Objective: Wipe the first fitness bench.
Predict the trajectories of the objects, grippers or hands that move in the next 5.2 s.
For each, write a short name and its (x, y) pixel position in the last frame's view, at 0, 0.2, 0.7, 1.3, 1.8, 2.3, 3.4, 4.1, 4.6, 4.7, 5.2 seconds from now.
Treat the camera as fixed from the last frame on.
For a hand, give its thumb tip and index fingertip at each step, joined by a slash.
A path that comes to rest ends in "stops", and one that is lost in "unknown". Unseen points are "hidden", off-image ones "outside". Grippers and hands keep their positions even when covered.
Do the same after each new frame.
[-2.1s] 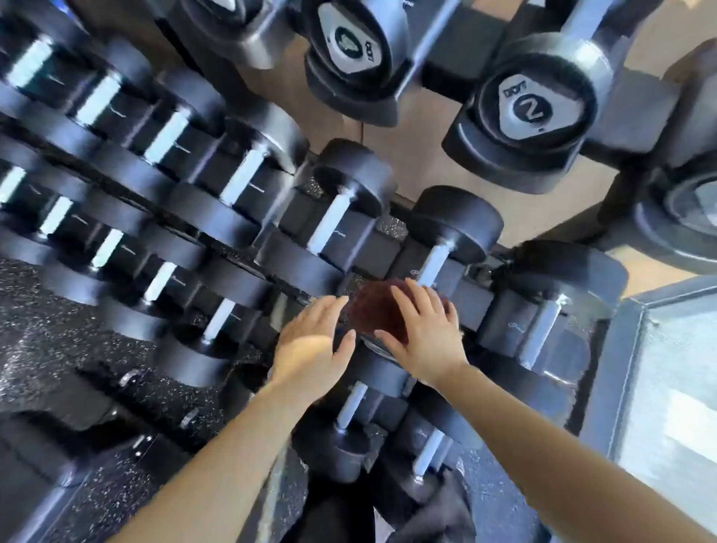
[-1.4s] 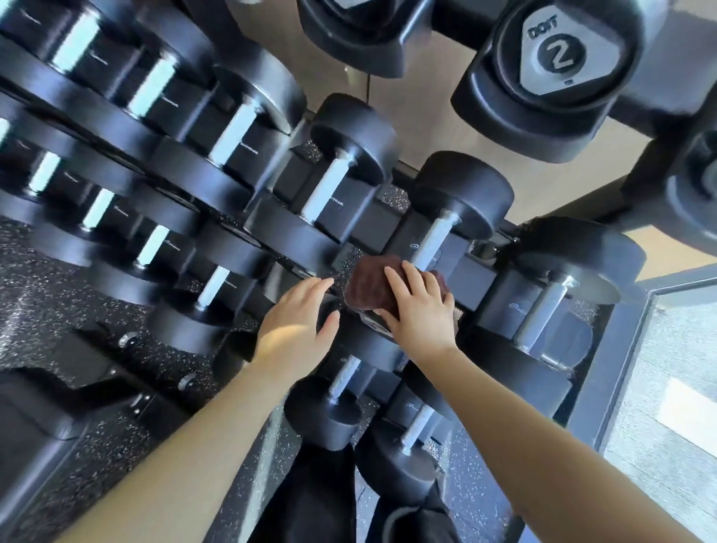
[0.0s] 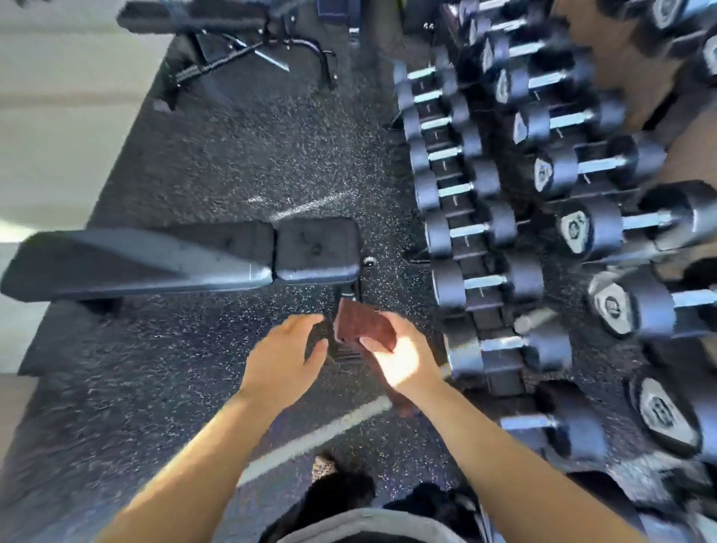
reddish-brown towel: (372, 334) (332, 313) (323, 253) (341, 237) (344, 243) (346, 240) (345, 232) (329, 239) stops
left hand: (324, 337)/(322, 310) (283, 316)/(282, 292) (280, 249)/(280, 236) (311, 226)/(314, 220) (322, 244)/(323, 234) (322, 242)/(323, 233) (317, 246)/(319, 237) (297, 247)/(297, 238) stops
right hand: (362, 340)/(372, 321) (322, 315)/(332, 297) (319, 252)/(329, 238) (338, 236)/(349, 229) (337, 248)/(347, 235) (341, 245)/(349, 236) (338, 235)/(345, 228) (322, 244)/(328, 232) (322, 246)/(322, 233) (323, 249)/(324, 238) (324, 243)/(328, 233)

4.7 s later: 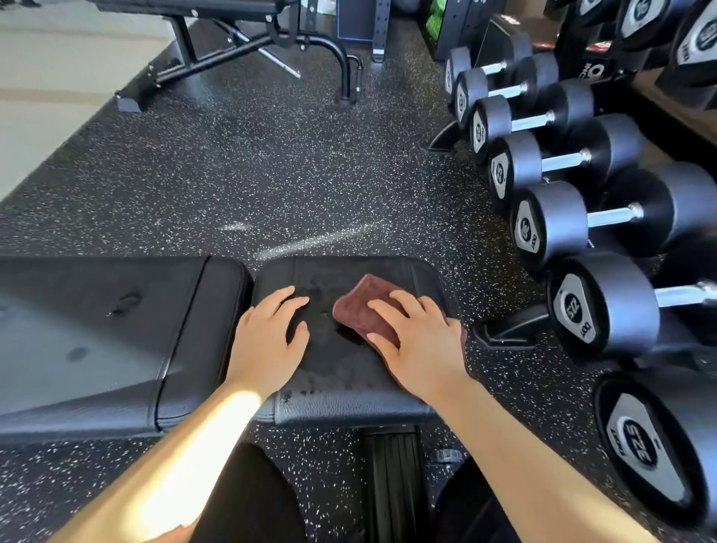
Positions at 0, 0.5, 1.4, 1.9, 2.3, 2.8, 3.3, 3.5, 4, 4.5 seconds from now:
reddish-brown towel: (381, 313) (386, 304) (326, 275) (310, 261) (315, 276) (389, 262) (414, 281) (417, 290) (388, 356) (324, 353)
left hand: (301, 324)/(305, 300) (301, 323)/(305, 299) (245, 295)/(245, 276) (242, 295)/(246, 278) (242, 293)/(246, 277) (335, 289)/(332, 273) (345, 295)/(339, 276) (345, 295)/(339, 276) (306, 331)/(308, 310) (213, 344)/(217, 326)
right hand: (372, 331)/(372, 300) (374, 314)/(382, 289) (307, 277)/(316, 257) (293, 255)/(302, 238) (300, 280)/(308, 260) (377, 249)/(387, 238) (408, 275)/(416, 258) (411, 290)/(420, 269) (368, 387)/(380, 357) (303, 382)/(312, 353)

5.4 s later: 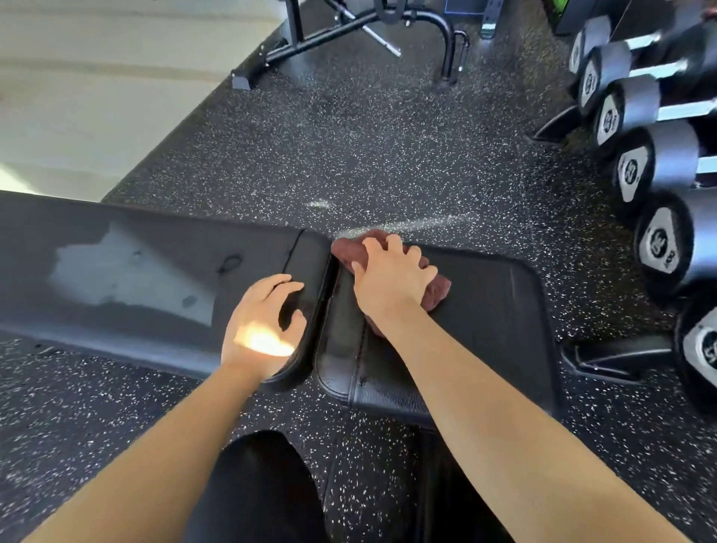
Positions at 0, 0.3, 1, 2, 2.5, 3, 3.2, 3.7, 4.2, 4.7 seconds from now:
reddish-brown towel: (379, 266) (376, 266) (353, 290) (364, 311) (360, 274) (367, 254) (368, 256) (384, 255) (403, 252) (361, 267)
left hand: (295, 311)/(299, 288) (295, 310)/(298, 288) (298, 293)/(305, 268) (293, 290)/(301, 270) (309, 265)/(312, 242) (310, 266)/(314, 242) (308, 265)/(314, 241) (325, 260)/(333, 240) (327, 255)/(335, 241) (317, 259)/(324, 242)
right hand: (360, 262)/(369, 245) (359, 270)/(369, 250) (333, 292)/(352, 272) (352, 307)/(375, 290) (342, 273)/(360, 258) (349, 238)/(365, 226) (351, 240)/(367, 228) (365, 238)/(382, 226) (385, 234)/(402, 223) (346, 265)/(361, 250)

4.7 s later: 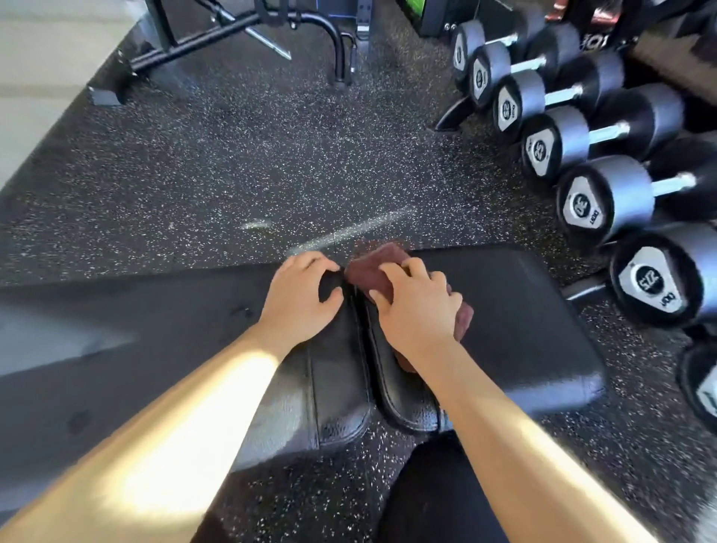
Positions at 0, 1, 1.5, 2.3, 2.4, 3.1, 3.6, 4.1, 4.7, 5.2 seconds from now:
reddish-brown towel: (392, 286) (317, 278) (314, 273) (309, 290) (302, 306) (277, 344) (277, 295) (245, 308) (242, 360) (295, 378)
left hand: (338, 289)/(336, 268) (254, 304)/(248, 275) (253, 305)/(249, 274) (241, 311)/(239, 279) (219, 323)/(220, 290) (210, 332)/(214, 301) (204, 329)/(210, 306) (152, 369)/(155, 349) (169, 377)/(170, 356) (200, 402)/(203, 369)
right hand: (377, 287)/(385, 268) (296, 266)/(310, 245) (290, 263)/(305, 242) (292, 288)/(307, 261) (287, 312)/(303, 281) (256, 358)/(278, 328) (257, 288)/(277, 267) (223, 306)/(241, 284) (222, 379)/(235, 346) (281, 394)/(297, 359)

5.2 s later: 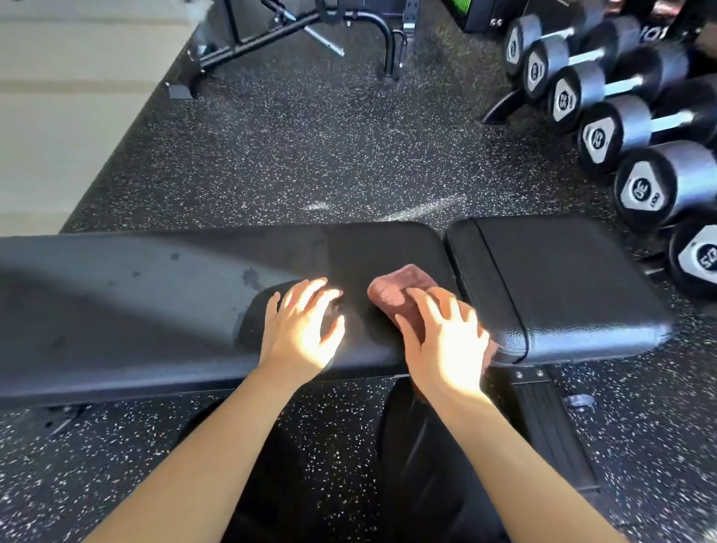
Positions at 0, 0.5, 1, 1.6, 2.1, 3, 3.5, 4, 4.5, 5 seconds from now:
reddish-brown towel: (412, 302) (359, 266) (336, 247) (331, 246) (346, 247) (301, 280) (297, 277) (325, 291) (308, 313) (316, 313)
left hand: (338, 317)/(335, 295) (271, 278)/(266, 264) (266, 275)/(261, 256) (266, 275)/(262, 255) (239, 256)/(234, 241) (223, 280)/(220, 265) (222, 295)/(220, 280) (226, 291)/(220, 278) (223, 293)/(222, 277) (222, 300)/(226, 272)
right hand: (403, 313)/(413, 288) (345, 271)/(353, 254) (320, 243)/(328, 230) (316, 244)/(324, 230) (331, 241)/(343, 224) (286, 295)/(291, 271) (284, 289)/(288, 267) (311, 299)/(315, 275) (293, 330)/(307, 304) (303, 325)/(325, 304)

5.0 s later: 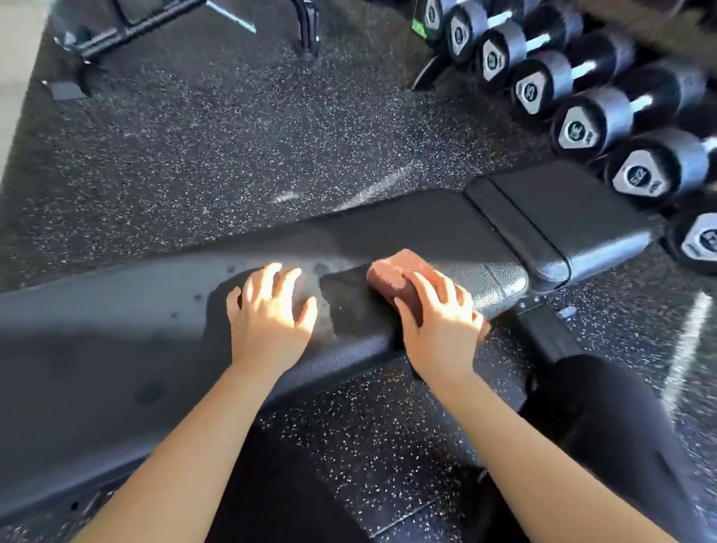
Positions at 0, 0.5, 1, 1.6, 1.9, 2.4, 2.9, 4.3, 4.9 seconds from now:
reddish-brown towel: (409, 287) (367, 269) (331, 251) (319, 231) (290, 231) (325, 257) (295, 256) (281, 291) (259, 251)
left hand: (306, 300)/(294, 272) (302, 306)/(293, 277) (265, 266)/(250, 246) (257, 261)/(240, 242) (257, 260)/(240, 239) (257, 261)/(240, 244) (237, 301)/(232, 278) (198, 320)/(191, 295) (178, 289)/(168, 263)
right hand: (401, 301)/(414, 277) (352, 269)/(358, 256) (316, 257)/(318, 236) (299, 220)/(305, 205) (270, 220)/(273, 207) (312, 267)/(312, 245) (280, 261)/(281, 240) (267, 305)/(267, 278) (239, 245)/(243, 224)

